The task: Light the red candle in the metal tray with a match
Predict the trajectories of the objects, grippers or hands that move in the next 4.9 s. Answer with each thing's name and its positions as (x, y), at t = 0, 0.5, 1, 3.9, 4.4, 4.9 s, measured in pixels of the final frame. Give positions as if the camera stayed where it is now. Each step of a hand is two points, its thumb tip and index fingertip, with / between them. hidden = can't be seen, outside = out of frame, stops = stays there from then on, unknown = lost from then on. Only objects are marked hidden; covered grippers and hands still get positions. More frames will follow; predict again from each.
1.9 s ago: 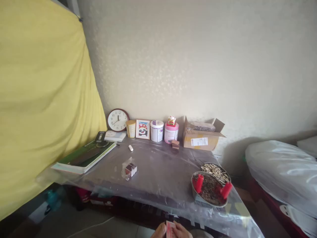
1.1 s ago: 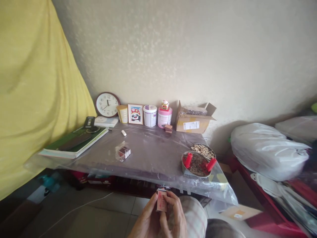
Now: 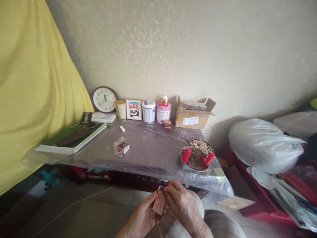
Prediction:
small red-labelled matchbox: (159, 202) (160, 207) (160, 205) (161, 188) (163, 190) (166, 183)
wooden matchstick: hidden hidden (167, 191) hidden hidden (171, 182)
left hand: (157, 192)/(164, 196) (158, 196)/(164, 202) (157, 195)/(164, 191) (157, 190)/(160, 183) (160, 193)/(162, 185) (160, 184)/(163, 178)

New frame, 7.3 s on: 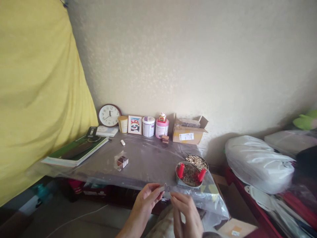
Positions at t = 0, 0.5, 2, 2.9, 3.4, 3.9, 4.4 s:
small red-labelled matchbox: (163, 190) (158, 189) (154, 187) stops
wooden matchstick: (169, 193) (186, 180) (186, 167) (186, 166) (186, 166) (187, 166) (228, 162)
left hand: (160, 188)/(162, 187) (155, 188)/(157, 187) (150, 186)/(153, 185) stops
right hand: (174, 201)/(170, 196) (188, 187)/(187, 186) (189, 170)/(189, 171) (190, 167)/(188, 168) (189, 168)/(189, 169) (191, 169)/(189, 169) (230, 169)/(231, 170)

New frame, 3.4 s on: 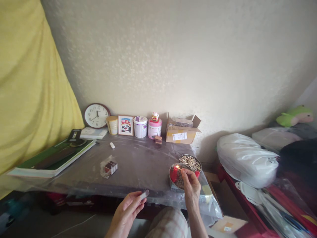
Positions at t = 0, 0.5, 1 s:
wooden matchstick: (179, 169) (180, 169) (222, 166)
right hand: (183, 171)/(182, 171) (184, 172)/(183, 172) (225, 173)/(226, 173)

